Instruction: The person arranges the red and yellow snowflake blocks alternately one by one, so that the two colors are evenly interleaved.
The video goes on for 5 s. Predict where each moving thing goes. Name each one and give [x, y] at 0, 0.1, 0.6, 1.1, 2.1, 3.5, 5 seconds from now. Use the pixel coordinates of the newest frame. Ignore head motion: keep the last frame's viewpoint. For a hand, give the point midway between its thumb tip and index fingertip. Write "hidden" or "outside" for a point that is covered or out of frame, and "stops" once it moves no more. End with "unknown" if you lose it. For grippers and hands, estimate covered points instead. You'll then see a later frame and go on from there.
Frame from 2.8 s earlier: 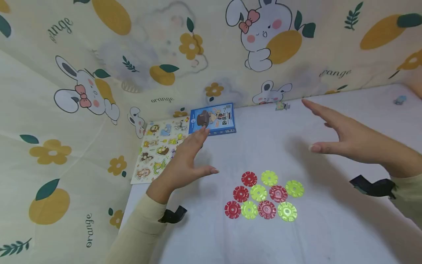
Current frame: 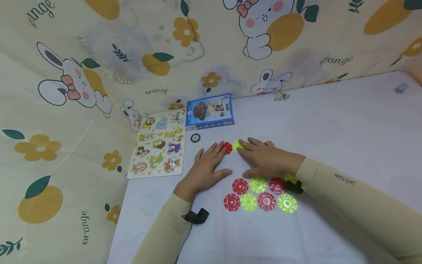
red snowflake block: [278, 186] [278, 186] [278, 186] [278, 186] [257, 147] [251, 145] [251, 145]
yellow snowflake block: [291, 179] [291, 179] [291, 179] [291, 179] [291, 179] [291, 179] [266, 144]
right hand: [244, 163] [244, 163] [248, 152] [276, 171] [262, 146] [258, 152] [273, 145]

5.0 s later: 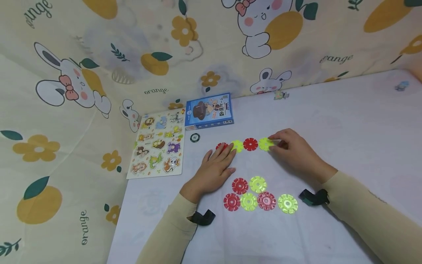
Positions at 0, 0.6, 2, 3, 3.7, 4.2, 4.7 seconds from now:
red snowflake block: [266, 201] [266, 201] [266, 201] [266, 200] [269, 177] [289, 139] [284, 138]
right hand: [273, 144] [267, 154] [275, 180] [271, 202] [277, 174] [297, 139] [287, 151]

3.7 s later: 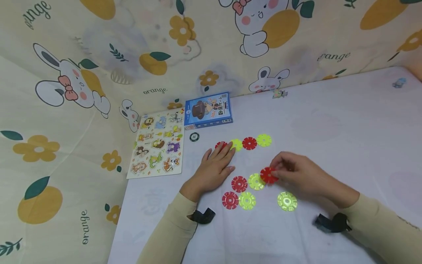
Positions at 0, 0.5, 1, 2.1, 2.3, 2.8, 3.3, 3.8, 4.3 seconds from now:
red snowflake block: [268, 175] [288, 137] [283, 136] [279, 137] stops
yellow snowflake block: [287, 201] [287, 201] [287, 201] [287, 201] [287, 201] [287, 201] [295, 149] [296, 132] [293, 134]
right hand: [276, 172] [295, 137] [285, 149] [279, 149] [286, 152] [291, 202] [301, 145] [299, 139] [296, 145]

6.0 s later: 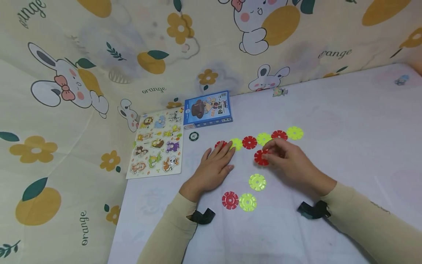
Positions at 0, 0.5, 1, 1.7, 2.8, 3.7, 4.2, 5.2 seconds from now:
red snowflake block: [262, 158] [314, 130] stops
yellow snowflake block: [257, 182] [257, 182] [257, 182] [257, 182] [259, 183] [332, 128] [329, 126] [329, 127]
right hand: [268, 154] [324, 125] [311, 138] [310, 140] [264, 184] [341, 124] [327, 135] [263, 177]

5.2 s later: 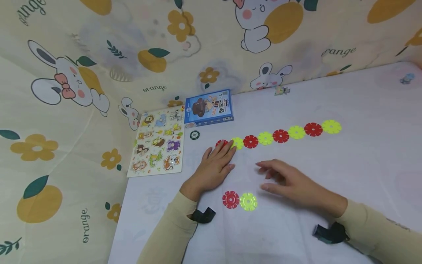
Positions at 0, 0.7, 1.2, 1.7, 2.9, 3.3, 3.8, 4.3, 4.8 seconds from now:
red snowflake block: [231, 199] [235, 198] [286, 157] [355, 125] [349, 124] stops
yellow snowflake block: [248, 202] [248, 202] [248, 202] [248, 202] [248, 202] [248, 202] [253, 203] [261, 188] [339, 131]
right hand: [264, 177] [239, 198] [293, 152] [367, 122] [338, 129] [275, 172] [255, 201] [266, 183] [347, 125]

